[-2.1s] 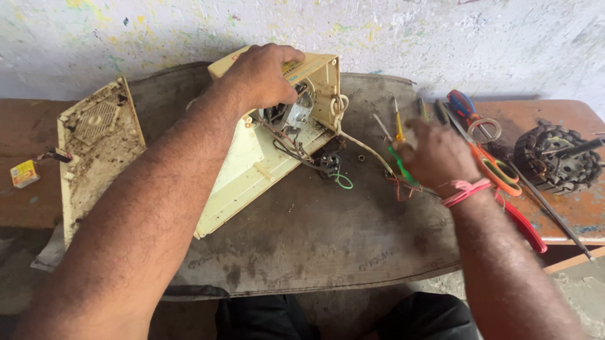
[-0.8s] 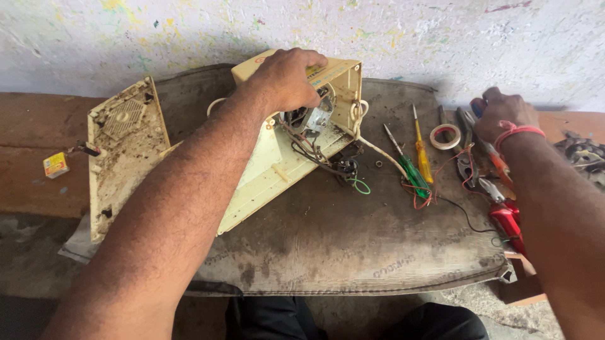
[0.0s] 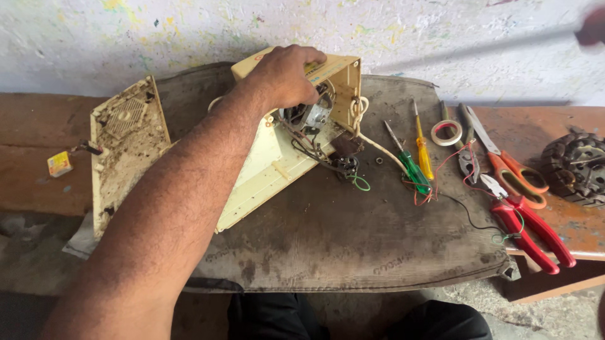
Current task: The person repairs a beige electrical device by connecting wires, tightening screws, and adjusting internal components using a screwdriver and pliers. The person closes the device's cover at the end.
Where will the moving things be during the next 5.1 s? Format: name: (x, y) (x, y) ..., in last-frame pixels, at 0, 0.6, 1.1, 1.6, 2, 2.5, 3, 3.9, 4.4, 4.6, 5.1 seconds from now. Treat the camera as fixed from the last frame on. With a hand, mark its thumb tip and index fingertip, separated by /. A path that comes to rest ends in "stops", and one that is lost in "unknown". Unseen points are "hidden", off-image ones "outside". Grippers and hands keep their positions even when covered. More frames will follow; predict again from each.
beige mixer housing with motor: (282, 142) (280, 141) (282, 141) (282, 142) (264, 127) (248, 110) (249, 106) (252, 107) (267, 118) (272, 134) (278, 137)
long screwdriver with blue and orange handle: (529, 40) (453, 180) (496, 199) (413, 188) (423, 173) (415, 120) (425, 102) (430, 103) (427, 118) (416, 142) (406, 154)
small dark brown round magnet: (346, 144) (394, 169) stops
left hand: (313, 102)/(320, 59) (314, 101)/(322, 57) (315, 102)/(323, 58) (320, 100)/(322, 60) (291, 68)/(299, 40) (247, 44)/(248, 12) (244, 42)/(246, 8) (251, 43)/(253, 13) (289, 60)/(294, 31) (312, 81)/(314, 54) (320, 85)/(317, 59)
right hand: (476, 132)/(486, 94) (475, 233)/(482, 195) (552, 276)/(545, 249) (438, 227)/(435, 200) (447, 219)/(447, 189) (427, 150)/(420, 136) (434, 125)/(419, 109) (437, 132)/(423, 111) (429, 124)/(434, 112) (426, 151)/(420, 145) (420, 167)/(422, 171)

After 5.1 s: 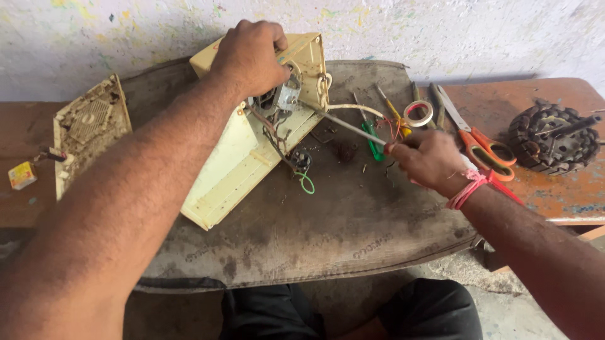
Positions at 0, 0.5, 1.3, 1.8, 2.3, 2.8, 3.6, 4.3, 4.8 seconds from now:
beige mixer housing with motor: (246, 132) (233, 122) stops
long screwdriver with blue and orange handle: (371, 137) (437, 138) (330, 149) (325, 156) (307, 151) (327, 94) (312, 115) (342, 111) (396, 72)
left hand: (283, 75)/(278, 50) (362, 126)/(362, 89) (376, 135)/(373, 132) (374, 139)/(366, 138) (350, 109)/(344, 100) (292, 64)/(288, 63) (271, 107)/(264, 105) (334, 104)/(331, 102) (363, 70)/(334, 58)
right hand: (390, 150)/(394, 154) (478, 148)/(476, 131) (398, 126)/(399, 118) (393, 122)/(401, 117) (396, 111)/(409, 109) (395, 106)/(412, 110) (396, 106)/(413, 109) (397, 107)/(413, 113) (410, 102)/(424, 107)

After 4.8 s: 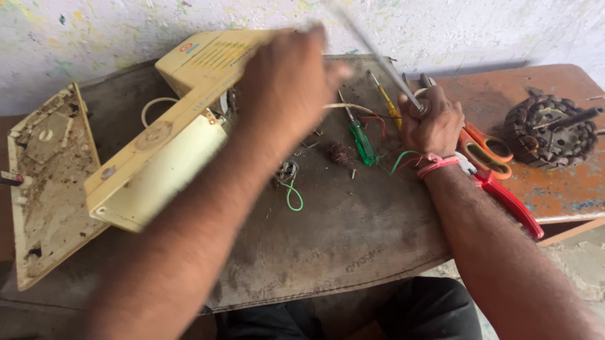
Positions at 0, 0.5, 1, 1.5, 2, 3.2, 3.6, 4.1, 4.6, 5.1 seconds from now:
beige mixer housing with motor: (210, 130) (217, 137) (204, 134) (202, 124) (204, 125) (206, 145) (210, 143) stops
long screwdriver with blue and orange handle: (388, 68) (380, 75) (440, 177) (357, 148) (355, 143) (352, 149) (351, 144) stops
left hand: (350, 70)/(317, 56) (243, 76)/(234, 47) (225, 77)/(226, 24) (205, 70)/(213, 18) (206, 70)/(213, 20) (248, 86)/(243, 40) stops
right hand: (403, 100)/(419, 105) (397, 113)/(422, 112) (487, 222)/(482, 185) (390, 192)/(382, 168) (385, 181)/(380, 158) (369, 169)/(394, 180) (381, 158)/(382, 165) (378, 168)/(382, 157) (379, 166)/(385, 150) (385, 167)/(385, 148)

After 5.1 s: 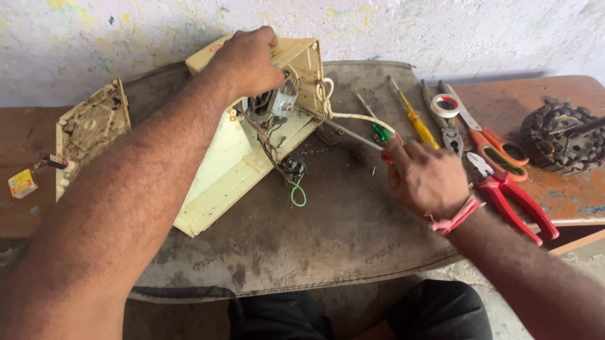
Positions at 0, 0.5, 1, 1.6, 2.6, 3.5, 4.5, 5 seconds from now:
long screwdriver with blue and orange handle: (364, 140) (367, 139) (369, 143) (368, 136) (378, 138) stops
left hand: (274, 82)/(272, 43) (275, 80)/(272, 44) (277, 83)/(274, 46) (275, 77)/(270, 46) (371, 143)/(376, 134) (374, 145)/(382, 130) (372, 141)/(370, 141) (374, 143)/(374, 142)
right hand: (394, 162)/(395, 145) (398, 162)/(397, 154) (396, 167)/(398, 158) (398, 155)/(401, 146) (424, 145)/(416, 155) (409, 162)/(416, 146) (421, 158)/(429, 151) (411, 162)/(430, 144)

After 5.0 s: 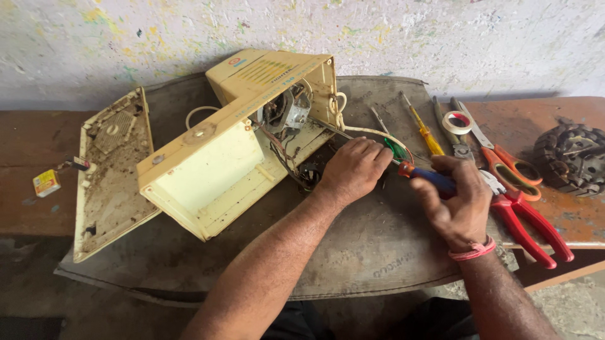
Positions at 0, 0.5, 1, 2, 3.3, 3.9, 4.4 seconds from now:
beige mixer housing with motor: (246, 140) (246, 140) (246, 140) (246, 140) (243, 139) (236, 133) (233, 133)
long screwdriver with blue and orange handle: (385, 156) (384, 154) (382, 155) (381, 154) (357, 182) (315, 158) (328, 141)
left hand: (379, 159)/(379, 158) (380, 162)/(389, 150) (378, 157)/(381, 153) (361, 129)/(359, 114) (266, 106)/(242, 72) (245, 101)/(232, 64) (247, 104)/(233, 66)
right hand: (416, 181)/(436, 163) (418, 183)/(422, 169) (417, 185)/(431, 168) (412, 183)/(430, 163) (407, 227)/(428, 220) (342, 196)/(362, 187) (366, 164)/(391, 155)

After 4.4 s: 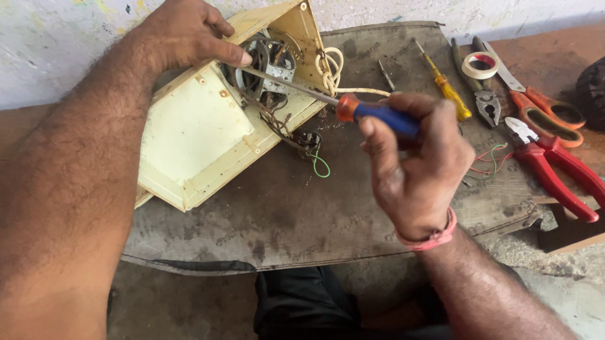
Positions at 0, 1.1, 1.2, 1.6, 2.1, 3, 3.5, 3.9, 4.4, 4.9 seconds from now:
beige mixer housing with motor: (230, 102) (241, 107) (240, 106) (239, 109) (251, 110) (244, 112) (246, 114) (250, 117) (245, 117) (245, 118)
long screwdriver with blue and orange handle: (320, 95) (315, 121) (313, 120) (317, 118) (339, 110) (338, 95) (343, 98) (344, 100) (343, 103) (340, 107)
left hand: (242, 68)/(225, 29) (259, 68)/(233, 30) (261, 67)/(238, 29) (260, 69)/(246, 25) (272, 63)/(247, 31) (293, 108)/(287, 75) (296, 96)/(296, 81) (298, 102)/(294, 86) (293, 107)/(288, 90) (292, 110)/(288, 90)
right hand: (364, 118)/(395, 104) (350, 170)/(357, 145) (343, 165)/(350, 139) (357, 159)/(338, 121) (363, 131)/(407, 156) (381, 114)/(376, 94) (390, 122)/(378, 104) (415, 113)/(405, 103) (372, 151)/(401, 97) (384, 147)/(391, 124)

